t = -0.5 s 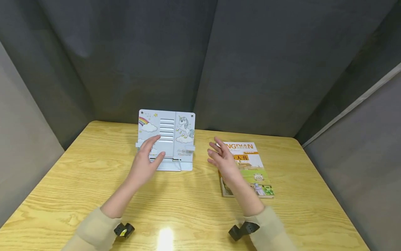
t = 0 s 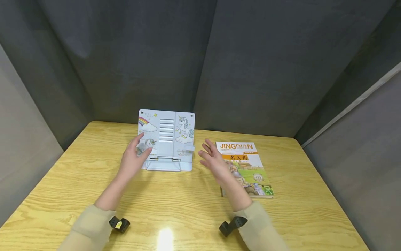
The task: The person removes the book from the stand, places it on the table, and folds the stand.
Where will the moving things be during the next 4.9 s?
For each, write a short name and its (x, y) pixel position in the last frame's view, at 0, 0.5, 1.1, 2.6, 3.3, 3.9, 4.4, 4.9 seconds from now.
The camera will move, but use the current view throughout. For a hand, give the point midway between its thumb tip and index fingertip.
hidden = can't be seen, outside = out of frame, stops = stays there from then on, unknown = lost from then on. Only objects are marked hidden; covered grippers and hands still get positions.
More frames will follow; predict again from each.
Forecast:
left hand: (155, 140) (146, 137) (146, 132) (150, 132) (150, 134) (150, 137) (151, 139) (152, 141)
right hand: (208, 144) (205, 145) (201, 144) (196, 143) (197, 142) (198, 143) (197, 146) (198, 147)

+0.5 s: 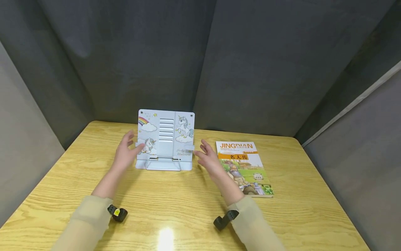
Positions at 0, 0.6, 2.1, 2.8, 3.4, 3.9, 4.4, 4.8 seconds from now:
left hand: (146, 136) (146, 132) (149, 132) (149, 134) (150, 136) (151, 139) (152, 141) (153, 143)
right hand: (204, 144) (201, 144) (196, 143) (196, 142) (198, 143) (197, 145) stops

